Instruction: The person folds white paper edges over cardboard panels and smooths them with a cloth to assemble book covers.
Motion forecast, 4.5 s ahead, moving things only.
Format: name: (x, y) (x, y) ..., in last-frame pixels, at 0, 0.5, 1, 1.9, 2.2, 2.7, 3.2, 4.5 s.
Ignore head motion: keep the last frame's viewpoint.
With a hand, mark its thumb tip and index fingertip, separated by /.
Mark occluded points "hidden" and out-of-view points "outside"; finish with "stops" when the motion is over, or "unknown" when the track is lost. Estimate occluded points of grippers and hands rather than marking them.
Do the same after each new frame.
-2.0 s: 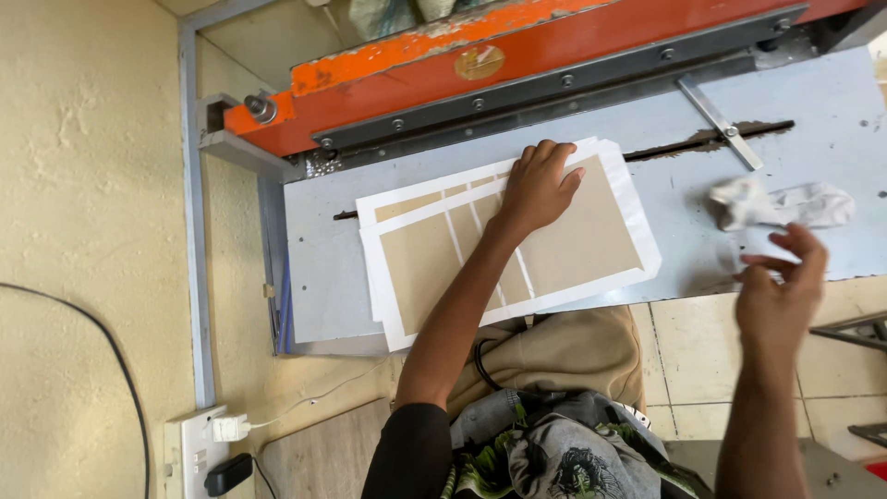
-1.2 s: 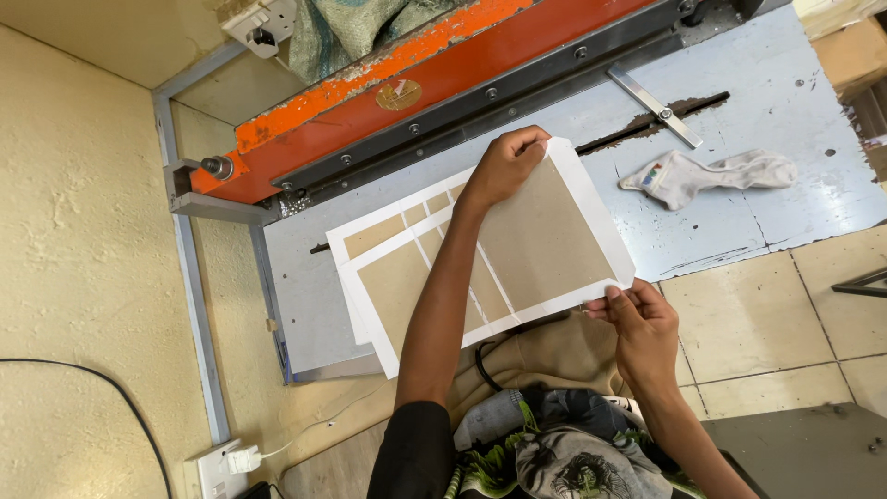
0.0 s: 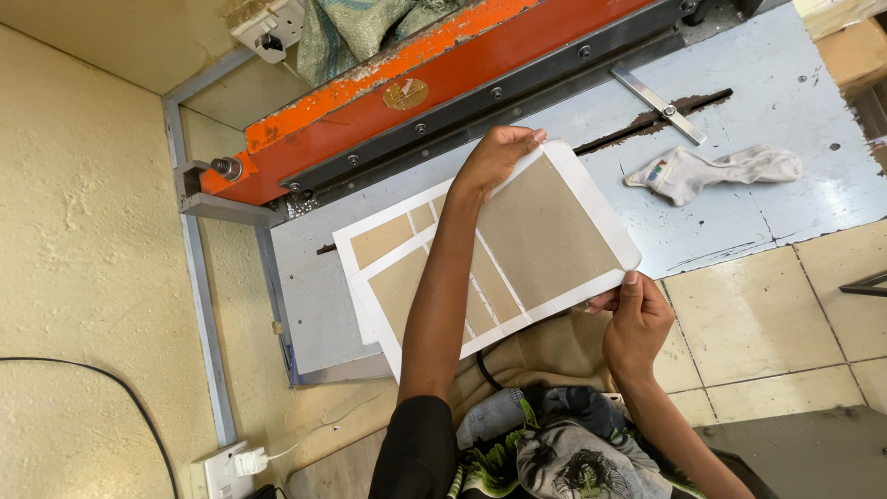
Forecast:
white sock used as a cloth: (710, 171) (710, 171) (710, 171) (710, 171) (710, 171) (641, 181) (612, 323) (542, 183)
white paper-wrapped cardboard book cover: (495, 256) (495, 259) (488, 256) (459, 255) stops
left hand: (544, 141)/(551, 157) (539, 142)/(547, 160) (556, 151)/(571, 159) (550, 251)/(581, 230) (548, 250)/(572, 236) (538, 250)/(562, 242) (540, 248)/(556, 216) (525, 150)/(529, 167)
right hand: (639, 283)/(615, 279) (641, 278)/(616, 272) (630, 283)/(618, 266) (564, 302)/(582, 273) (562, 308)/(576, 278) (575, 202)/(590, 177) (572, 351)/(571, 353) (548, 185)/(546, 188)

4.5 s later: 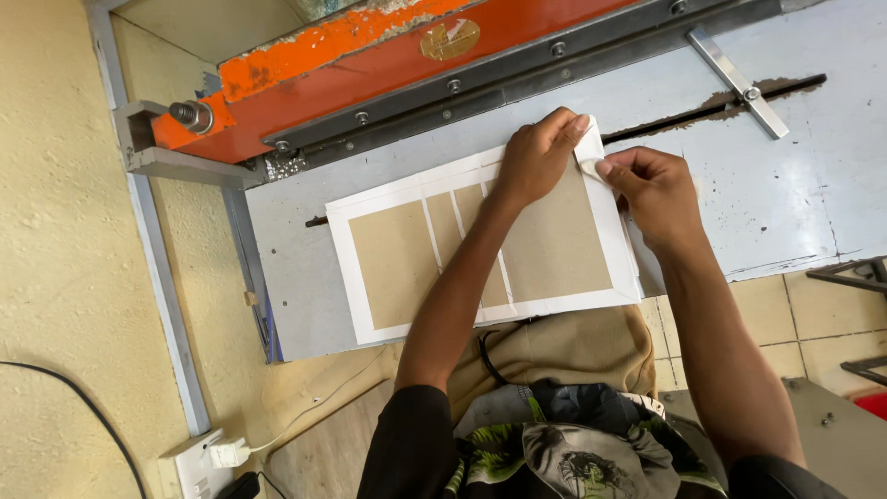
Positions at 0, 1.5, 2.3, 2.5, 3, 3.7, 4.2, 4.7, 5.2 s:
white sock used as a cloth: (596, 169) (588, 152) (649, 150) (585, 135) (630, 204) (725, 260) (695, 282) stops
white paper-wrapped cardboard book cover: (480, 240) (471, 248) (468, 247) (468, 249) (470, 249) (458, 275) (477, 234) (446, 272) (474, 274)
left hand: (586, 128)/(581, 147) (584, 151)/(570, 167) (578, 145)/(570, 174) (559, 132)/(562, 170) (594, 148)/(547, 159) (543, 149)/(514, 168) (353, 262)/(312, 248) (298, 297)/(306, 260) (317, 332)/(318, 331)
right hand: (604, 173)/(600, 176) (599, 158)/(605, 163) (599, 192)/(617, 191) (577, 143)/(609, 136) (607, 244)/(641, 252) (682, 272)/(663, 235) (613, 224)/(603, 203) (619, 273)/(594, 211) (662, 223)/(622, 226)

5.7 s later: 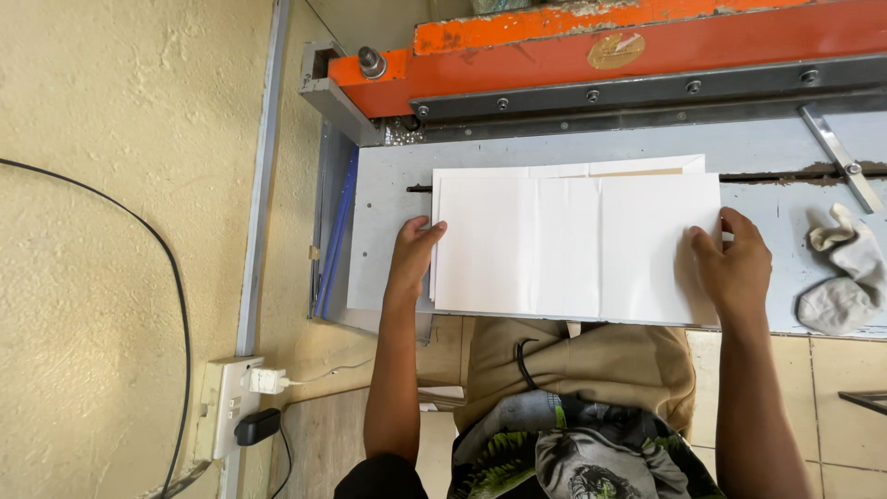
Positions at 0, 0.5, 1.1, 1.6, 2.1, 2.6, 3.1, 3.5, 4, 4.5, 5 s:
white sock used as a cloth: (845, 272) (845, 272) (845, 272) (845, 272) (845, 272) (845, 272) (845, 272) (845, 272) (845, 272) (845, 272) (827, 232)
stack of white book covers: (571, 229) (581, 242) (610, 255) (613, 366) (624, 353) (603, 324) stops
left hand: (444, 231)/(430, 226) (448, 256)/(447, 225) (442, 298)/(445, 268) (412, 400)/(426, 390) (430, 366)/(431, 371) (474, 361)/(451, 343) (479, 358)/(439, 331) (478, 354)/(442, 322) (479, 352)/(455, 323) (477, 348)/(463, 326) (477, 351)/(464, 325)
right hand: (700, 239)/(712, 240) (705, 238)/(701, 229) (736, 298)/(759, 248) (859, 422)/(858, 418) (860, 422)/(836, 381) (737, 359)/(767, 349) (731, 359)/(776, 343) (732, 358)/(784, 343) (717, 361)/(782, 344) (734, 350)/(781, 331) (826, 253)/(835, 196)

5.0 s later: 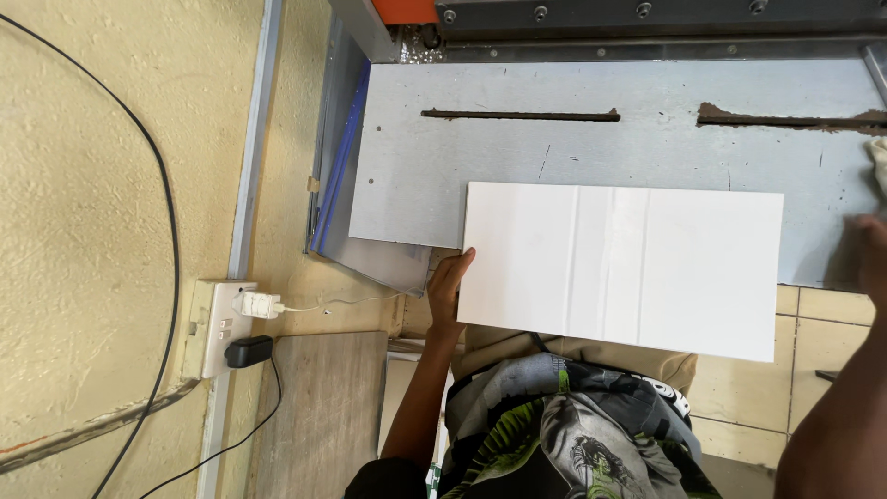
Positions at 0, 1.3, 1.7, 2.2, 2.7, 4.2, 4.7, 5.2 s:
white sock used as a cloth: (877, 173) (527, 228) (488, 288) (782, 189) (470, 183) hidden (849, 161) (849, 161)
stack of white book covers: (615, 268) (595, 249) (592, 252) (590, 269) (613, 272) (614, 278) (625, 277) (648, 188)
left hand: (483, 286)/(471, 259) (488, 297)/(471, 254) (485, 304)/(471, 254) (487, 326)/(469, 290) (500, 321)/(483, 283) (501, 317)/(478, 286) (479, 307)/(491, 274) (487, 229)/(479, 219)
right hand: (858, 209)/(880, 147) (539, 244)/(520, 240) (484, 316)/(473, 313) (770, 194)/(774, 189) (466, 185)/(460, 181) unknown

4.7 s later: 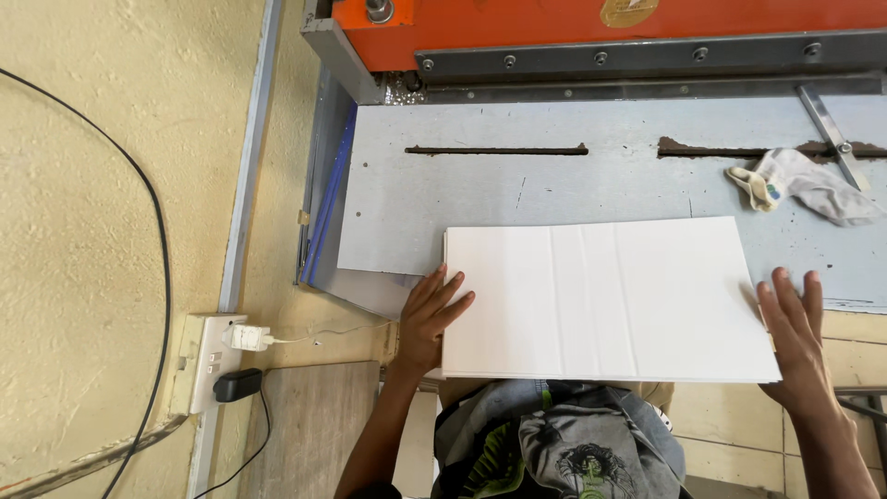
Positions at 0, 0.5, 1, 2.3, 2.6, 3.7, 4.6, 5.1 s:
stack of white book covers: (599, 301) (610, 218) (623, 208) (876, 473) outside outside stops
left hand: (462, 334)/(473, 302) (468, 258)/(461, 249) (476, 232)/(453, 206) (738, 373)/(714, 337) outside outside outside outside
right hand: (738, 354)/(770, 297) (740, 272)/(747, 274) (716, 268)/(740, 259) outside outside unknown

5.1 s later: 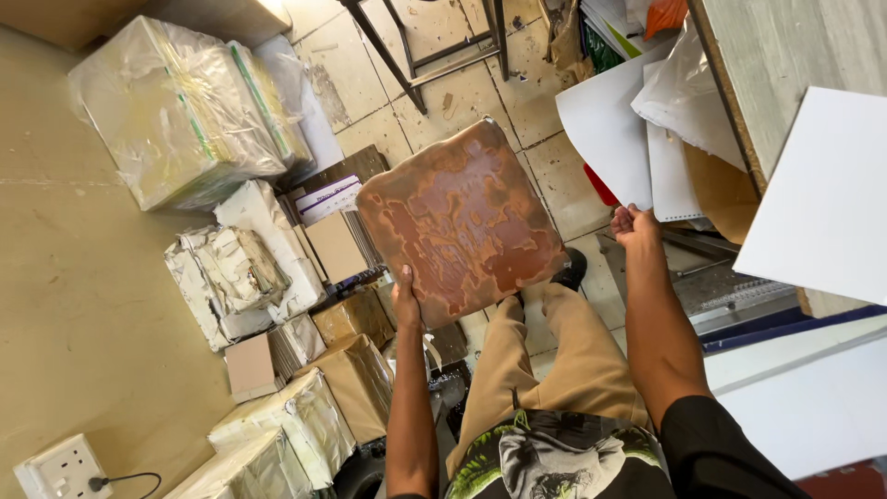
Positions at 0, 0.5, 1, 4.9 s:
large white paper sheet: (613, 136) (594, 144) (461, 265) outside
left hand: (410, 265)/(415, 265) (410, 273)/(407, 272) (421, 355)/(417, 353) outside
right hand: (630, 204)/(625, 206) (599, 226)/(594, 230) (482, 404)/(485, 410) unknown

